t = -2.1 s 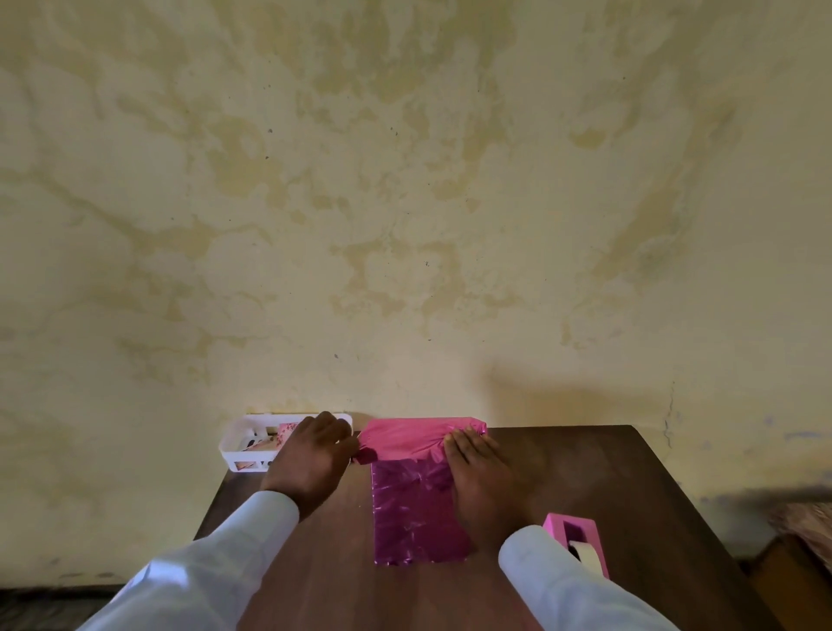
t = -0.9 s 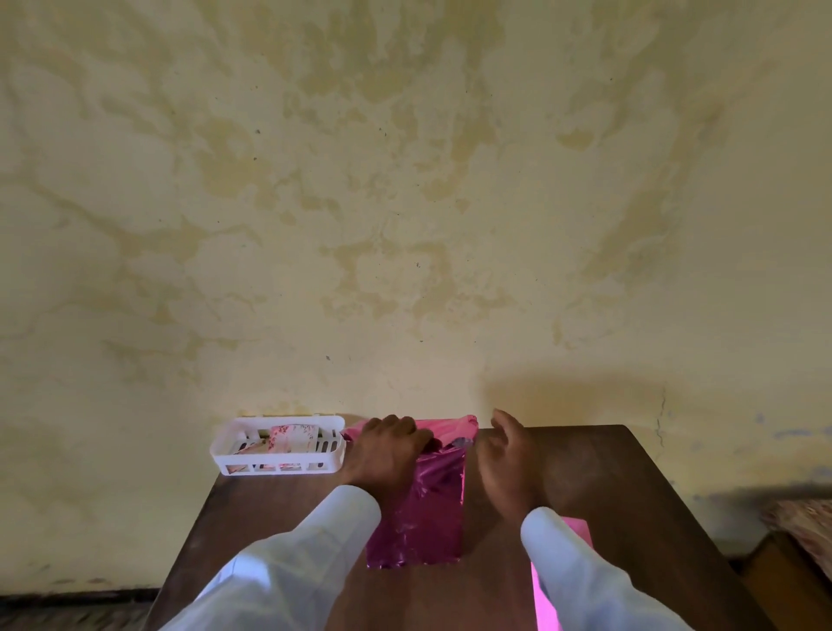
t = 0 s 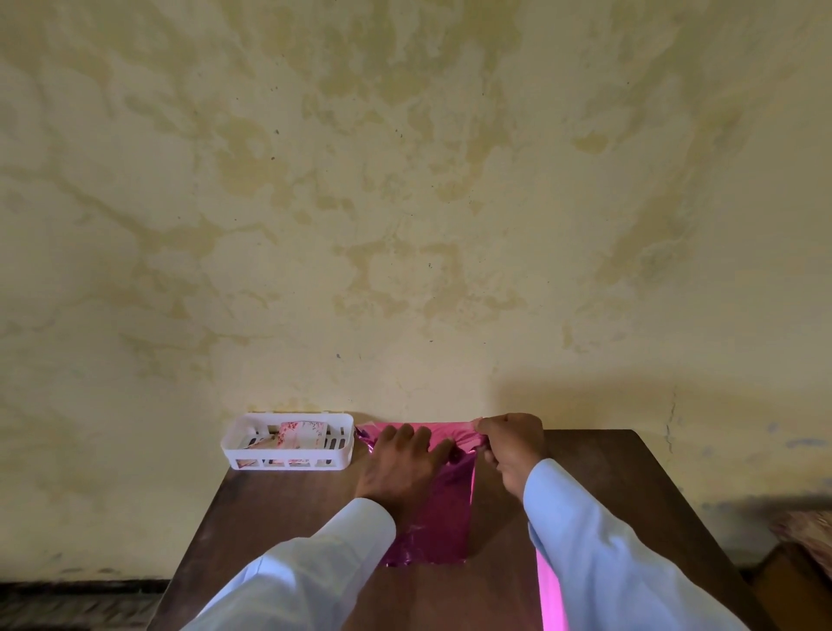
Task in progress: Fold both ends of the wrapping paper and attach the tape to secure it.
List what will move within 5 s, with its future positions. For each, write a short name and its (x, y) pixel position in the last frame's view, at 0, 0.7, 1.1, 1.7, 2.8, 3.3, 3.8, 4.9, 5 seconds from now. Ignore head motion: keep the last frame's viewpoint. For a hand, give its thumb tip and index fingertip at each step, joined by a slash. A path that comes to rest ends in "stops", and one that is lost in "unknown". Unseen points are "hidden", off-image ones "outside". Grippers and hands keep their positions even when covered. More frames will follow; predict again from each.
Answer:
left hand: (434, 463)/(451, 434) (425, 418)/(431, 420) (426, 409)/(430, 404) (422, 404)/(423, 408) (408, 457)/(410, 442) (414, 445)/(414, 453) (419, 450)/(417, 454) (421, 467)/(426, 459) (421, 468)/(427, 459)
right hand: (478, 429)/(477, 436) (457, 459)/(474, 409) (433, 441)/(458, 406) (430, 453)/(458, 405) (441, 438)/(466, 411) (462, 438)/(460, 428) (455, 440)/(461, 417) (448, 462)/(464, 425) (450, 461)/(464, 428)

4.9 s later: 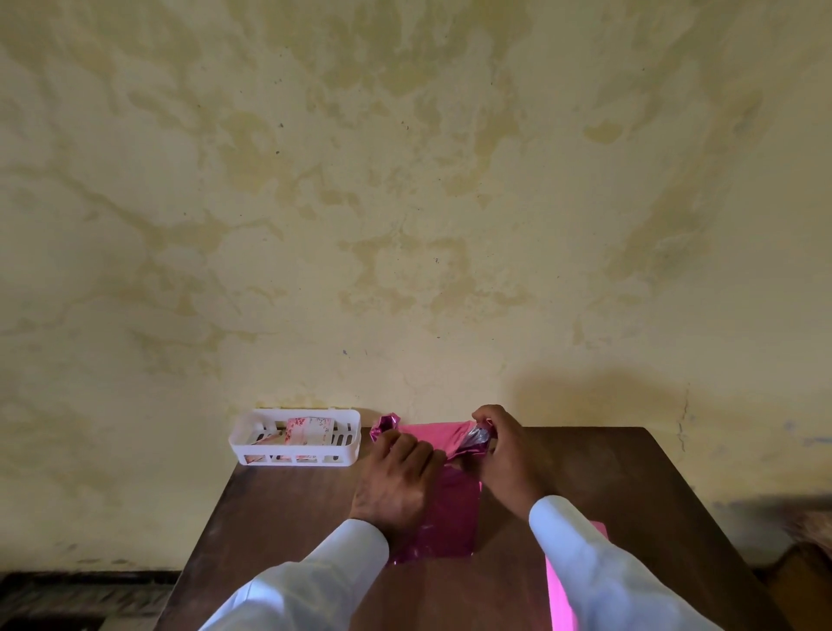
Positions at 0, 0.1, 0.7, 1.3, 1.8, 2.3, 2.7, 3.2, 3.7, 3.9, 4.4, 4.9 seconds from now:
box wrapped in shiny pink paper: (439, 487) (440, 487) (437, 489) (437, 488) (425, 485) (424, 484) (423, 483) (422, 484) (422, 483) (422, 483) (427, 482) (433, 482)
left hand: (428, 466)/(434, 457) (429, 466)/(434, 457) (420, 442)/(421, 453) (430, 448)/(424, 454) (382, 418)/(385, 389) (357, 409)/(374, 405) (345, 406)/(360, 394) (361, 419)/(366, 416) (348, 447)/(355, 436) (359, 429)/(361, 411) (403, 471)/(409, 467) (419, 469)/(434, 446)
right hand: (456, 461)/(472, 423) (458, 459)/(472, 426) (446, 454)/(462, 415) (459, 450)/(458, 461) (458, 464)/(447, 460) (455, 463)/(444, 450) (456, 472)/(442, 448) (452, 483)/(442, 449) (453, 466)/(444, 450) (454, 468)/(447, 456) (444, 466)/(445, 455) (455, 458)/(455, 455)

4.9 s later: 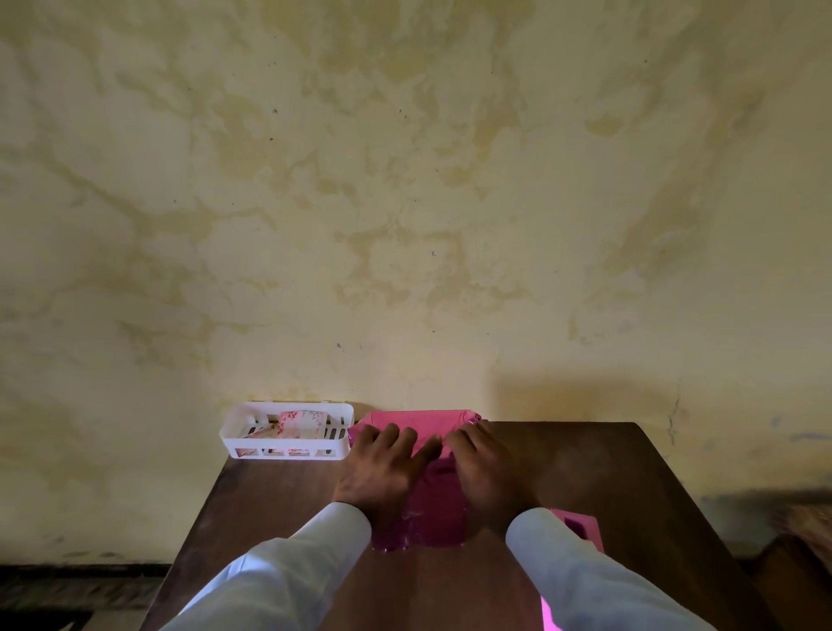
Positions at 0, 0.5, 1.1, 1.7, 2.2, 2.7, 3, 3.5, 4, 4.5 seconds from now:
left hand: (414, 462)/(429, 440) (398, 488)/(429, 444) (408, 463)/(431, 442) (403, 477)/(429, 444) (398, 479)/(427, 441) (397, 478)/(426, 439) (396, 481)/(426, 439) (398, 476)/(426, 440) (400, 474)/(428, 441) (402, 482)/(429, 443)
right hand: (450, 452)/(449, 449) (484, 404)/(486, 423) (483, 417)/(486, 425) (492, 408)/(496, 422) (479, 420)/(491, 426) (488, 415)/(495, 423) (478, 421)/(490, 429) (473, 410)/(486, 425) (476, 408)/(488, 426) (487, 430)/(493, 437)

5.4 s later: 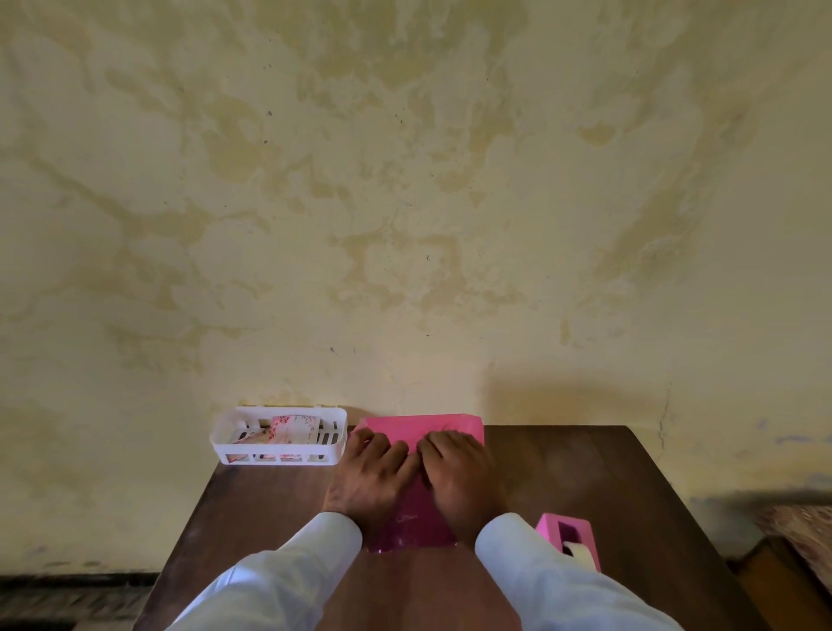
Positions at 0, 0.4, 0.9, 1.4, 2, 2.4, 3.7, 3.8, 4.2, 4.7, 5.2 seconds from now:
left hand: (400, 459)/(405, 453) (385, 455)/(375, 438) (359, 428)/(344, 444) (398, 416)/(412, 394) (404, 504)/(402, 455) (393, 507)/(410, 447) (397, 511)/(417, 445) (398, 512)/(417, 444) (395, 501)/(417, 440) (398, 492)/(419, 431) (401, 487)/(422, 432)
right hand: (424, 462)/(422, 459) (429, 472)/(428, 456) (429, 475)/(426, 452) (427, 475)/(425, 450) (429, 474)/(427, 446) (438, 471)/(433, 441) outside outside outside outside outside

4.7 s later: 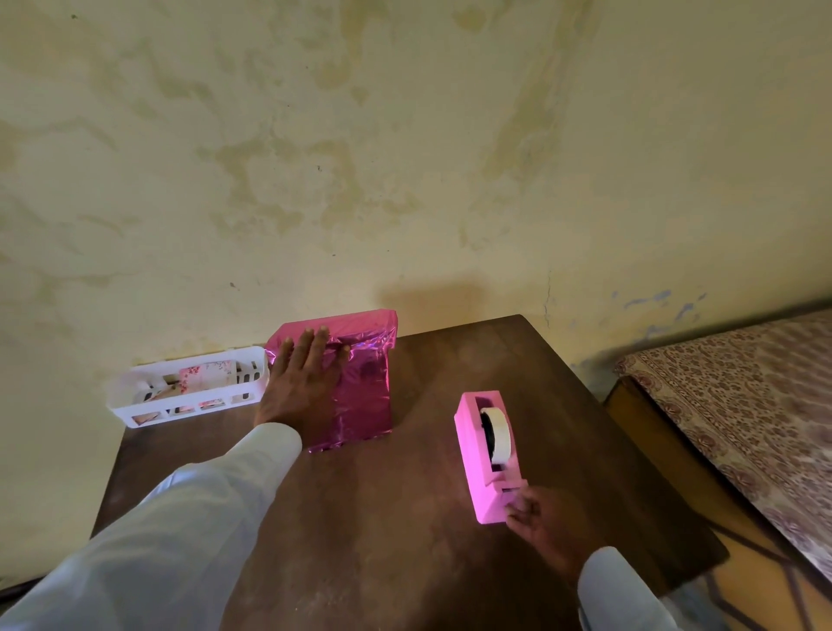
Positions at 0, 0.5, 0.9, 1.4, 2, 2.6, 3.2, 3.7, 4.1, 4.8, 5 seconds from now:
piece of clear tape: hidden (518, 511) (498, 543) (348, 334) (341, 342) (341, 354) (341, 363) (339, 362) (340, 365) stops
left hand: (332, 401)/(341, 342) (334, 395)/(345, 341) (335, 404)/(346, 348) (338, 408)/(344, 358) (312, 372)/(313, 361) (325, 361)/(330, 349) (327, 364)/(332, 351) (330, 361)/(333, 357) stops
right hand: (499, 515)/(503, 506) (508, 509)/(502, 521) (565, 480)/(579, 479) (348, 325)/(344, 332) (348, 356)/(339, 343) (357, 359)/(350, 353) (349, 363)/(348, 377) (350, 360)/(344, 373) (349, 362)/(345, 375) (344, 370)/(347, 377) (343, 371)/(348, 377)

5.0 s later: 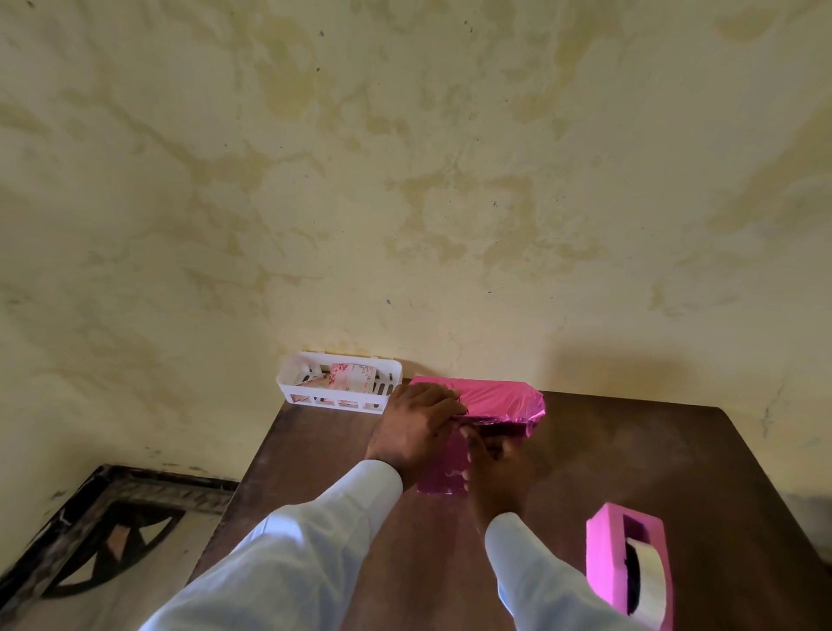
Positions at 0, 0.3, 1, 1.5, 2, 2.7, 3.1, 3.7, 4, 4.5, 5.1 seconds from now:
box wrapped in shiny pink paper: (463, 428) (469, 433) (471, 440) (474, 438) (479, 441) (466, 433) stops
left hand: (455, 418)/(459, 411) (455, 420)/(458, 412) (461, 436)/(460, 419) (463, 442)/(459, 422) (500, 413)/(492, 386) (520, 425)/(511, 418) (508, 407)/(497, 414) (510, 399)/(514, 389) (510, 395)/(512, 363) (510, 388)/(507, 381) (508, 415)/(513, 376)
right hand: (467, 426)/(470, 435) (484, 450)/(485, 464) (519, 408)/(522, 423) (520, 410)/(519, 419) (527, 401)/(523, 414) (549, 437)/(544, 388) (548, 418)/(547, 387) (524, 403)/(523, 403) (519, 393)/(517, 408) (522, 401)/(518, 409) (529, 400)/(516, 410)

